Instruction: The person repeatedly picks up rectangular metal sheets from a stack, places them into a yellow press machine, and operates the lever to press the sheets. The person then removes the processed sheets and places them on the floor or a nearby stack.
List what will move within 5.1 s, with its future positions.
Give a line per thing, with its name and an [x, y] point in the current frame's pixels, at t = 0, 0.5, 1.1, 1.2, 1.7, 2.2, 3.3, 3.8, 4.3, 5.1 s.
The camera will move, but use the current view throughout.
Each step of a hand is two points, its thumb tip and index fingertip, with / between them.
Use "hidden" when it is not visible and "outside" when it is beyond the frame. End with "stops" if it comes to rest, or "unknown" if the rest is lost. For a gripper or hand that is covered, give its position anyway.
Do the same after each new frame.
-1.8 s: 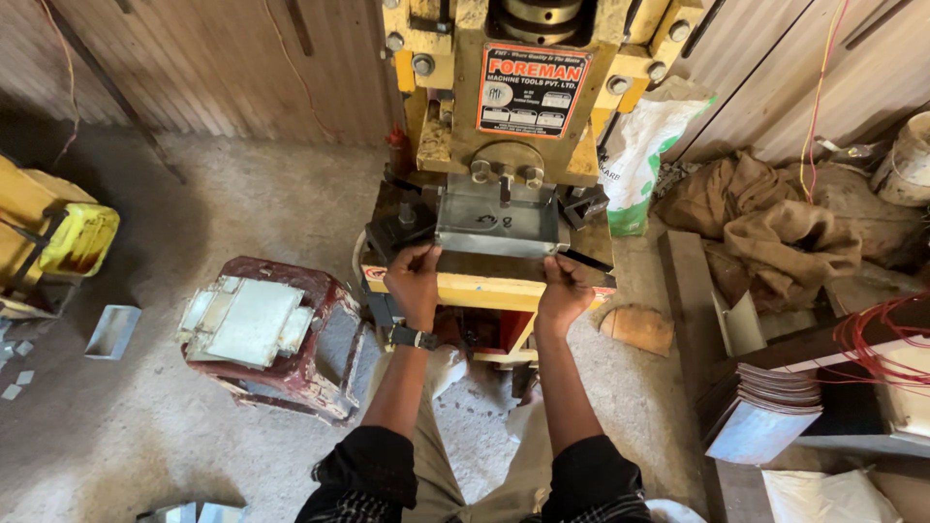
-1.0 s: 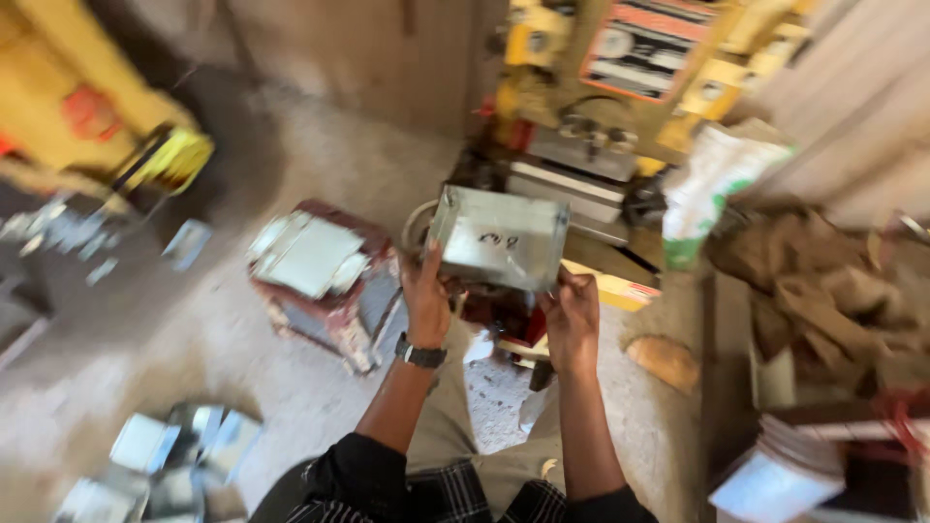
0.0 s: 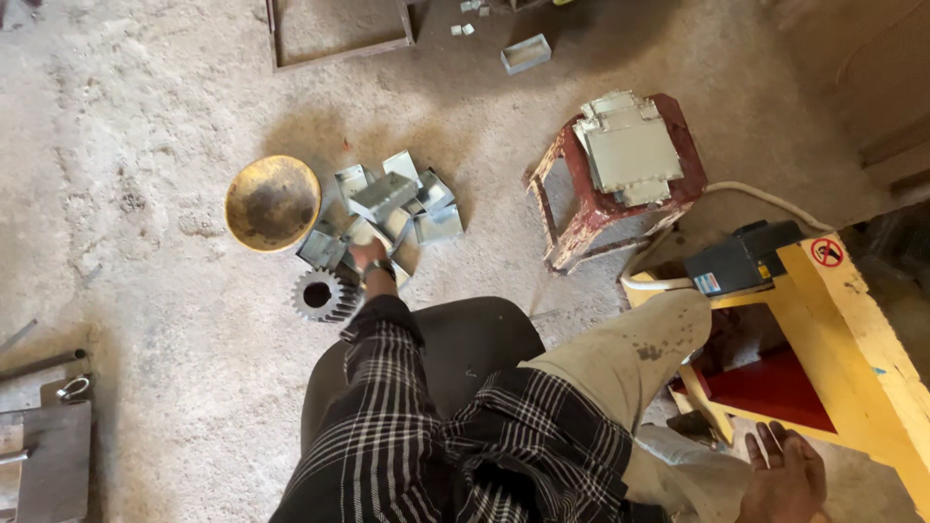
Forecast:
plain notched metal sheet: [632, 150] [632, 150] [629, 151] [628, 152] [655, 152] [790, 302] [915, 371] outside outside [921, 370]
left hand: [376, 214]/[351, 229] [529, 205]/[523, 214] [603, 172]/[605, 187] [601, 166]/[602, 180] [636, 158]/[642, 155] [679, 273]/[694, 275] [798, 301]/[785, 310] [813, 308]/[838, 328] [846, 388]/[832, 392] [805, 305]/[803, 320]
right hand: [796, 441]/[792, 433] [787, 468]/[783, 462] [748, 484]/[742, 474] [742, 483]/[737, 473] [734, 456]/[727, 445] [799, 431]/[783, 395] outside/[903, 439] outside/[902, 436] outside [914, 453]/[924, 444]

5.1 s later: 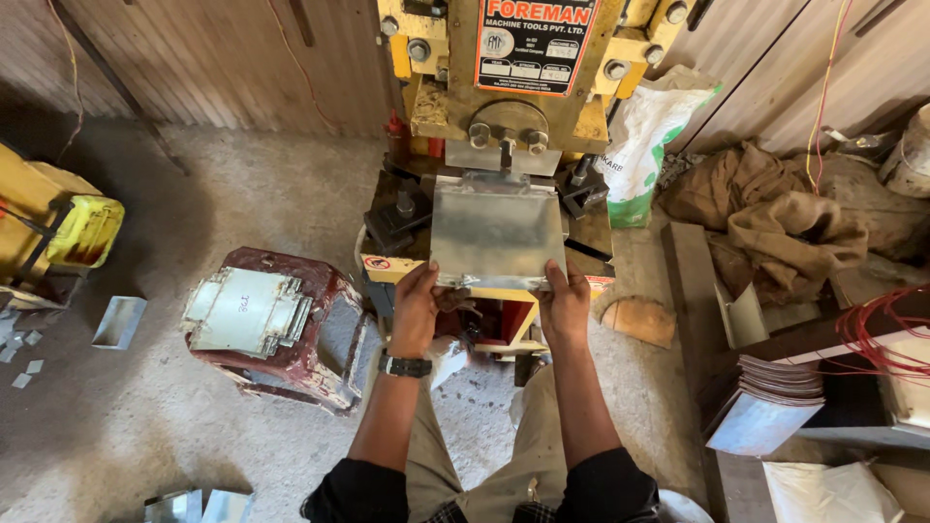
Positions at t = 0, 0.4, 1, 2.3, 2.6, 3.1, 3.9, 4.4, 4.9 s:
plain notched metal sheet: [496, 235] [497, 234] [495, 234] [505, 221] [497, 220] [496, 219] [499, 210] [501, 292] [496, 217]
left hand: [432, 268]/[444, 273] [424, 256]/[439, 261] [404, 247]/[444, 246] [453, 339]/[476, 345] [455, 338]/[475, 344] [457, 340]/[475, 348] [453, 332]/[478, 340] [426, 260]/[460, 261] [475, 241]/[470, 232]
right hand: [551, 263]/[548, 254] [574, 261]/[550, 259] [595, 260]/[544, 253] [526, 264]/[509, 269] [496, 265]/[482, 270] [497, 260]/[478, 269] [504, 232]/[496, 246] [558, 263]/[537, 266] [549, 265]/[552, 245]

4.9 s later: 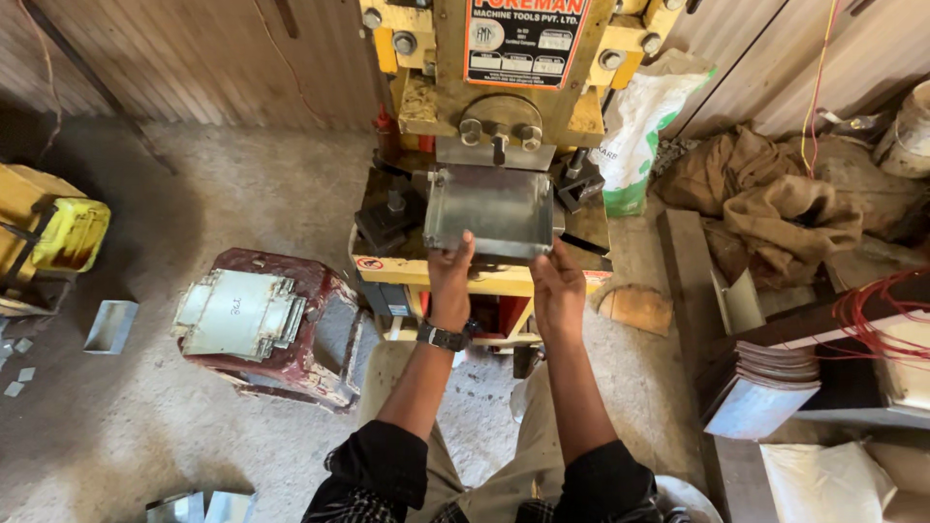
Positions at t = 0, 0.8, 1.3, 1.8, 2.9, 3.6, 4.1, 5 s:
plain notched metal sheet: [491, 212] [490, 205] [492, 202] [482, 257] outside outside stops
notched metal sheet with black writing: [237, 314] [237, 314] [237, 314] [237, 314] [237, 314] [237, 314] [230, 312] [219, 324]
left hand: [470, 237]/[465, 227] [432, 237]/[426, 240] [446, 225]/[443, 208] [429, 301]/[402, 261] outside [245, 407]/[255, 411] [257, 337]/[265, 337] [212, 355]/[212, 361]
right hand: [546, 259]/[548, 238] [544, 246]/[550, 242] [542, 240]/[545, 236] [570, 301]/[569, 269] [459, 291]/[455, 292] [525, 309]/[519, 307] [557, 323]/[549, 323] [530, 330]/[524, 328]

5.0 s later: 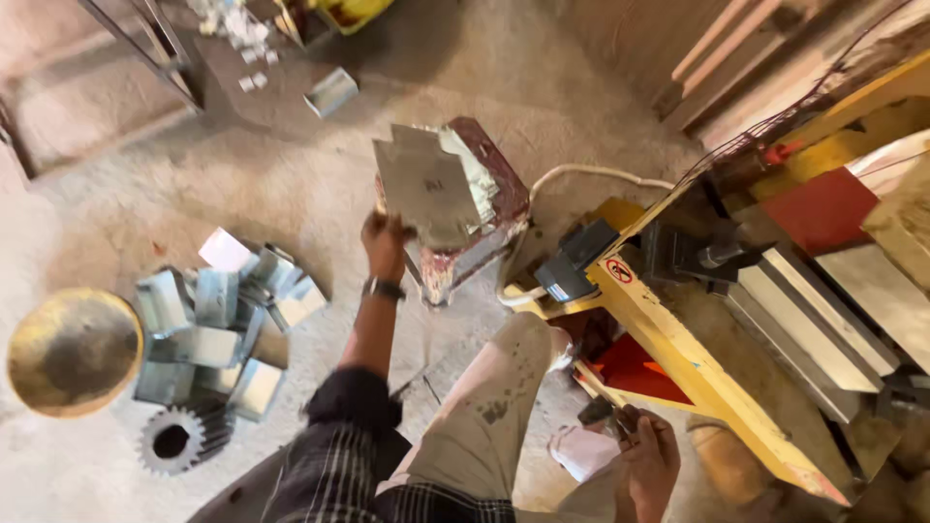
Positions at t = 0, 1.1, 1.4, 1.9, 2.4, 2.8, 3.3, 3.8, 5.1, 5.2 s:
notched metal sheet with black writing: [429, 186] [727, 328] [725, 325] [741, 327] [738, 315] [664, 446] [715, 329] [731, 327] [765, 380] [742, 362]
left hand: [400, 202]/[396, 205] [632, 296]/[633, 301] [629, 290]/[632, 296] [604, 274]/[647, 290] [699, 366]/[673, 376] [632, 341]/[648, 344] [636, 290]/[651, 299] [642, 280]/[656, 311] [593, 366]/[591, 375] [596, 366]/[593, 373]
right hand: [647, 420]/[641, 413] [740, 425]/[723, 412] [739, 420]/[719, 406] [784, 450]/[733, 421] [802, 468]/[744, 404] [797, 520]/[753, 448] [767, 410]/[775, 395] [829, 444]/[791, 391] [740, 442]/[751, 435] [716, 409]/[703, 399]

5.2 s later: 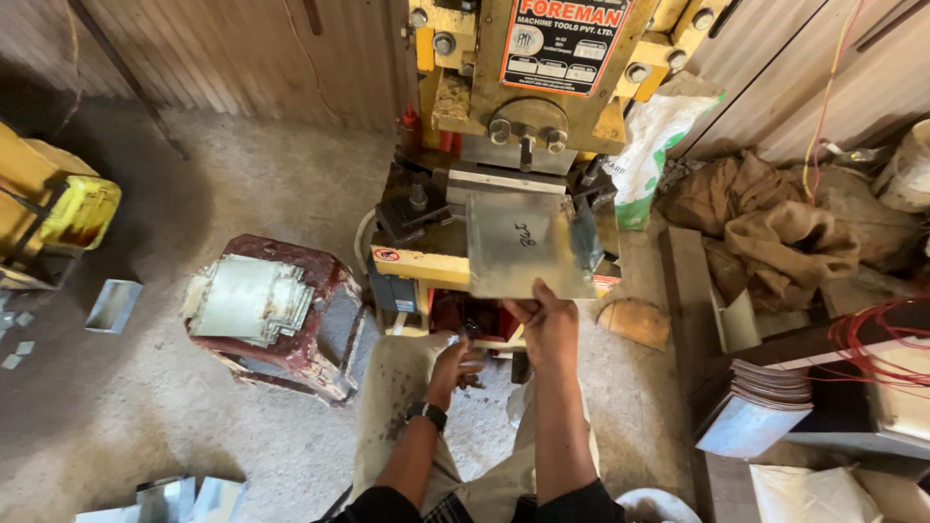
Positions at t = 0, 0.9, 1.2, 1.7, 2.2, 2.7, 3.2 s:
notched metal sheet with black writing: [529, 244] [506, 218] [509, 215] [507, 207] [528, 256] [504, 205] [502, 206]
left hand: [467, 327]/[478, 335] [473, 340]/[484, 349] [444, 324]/[465, 325] [400, 225]/[462, 225] [450, 226]/[466, 228] [454, 229]/[450, 208] [445, 229]/[437, 230]
right hand: [541, 285]/[530, 286] [518, 260]/[508, 267] [521, 255]/[507, 253] [518, 227]/[519, 244] [595, 245]/[551, 240] [553, 247]/[558, 232] [550, 247]/[553, 243]

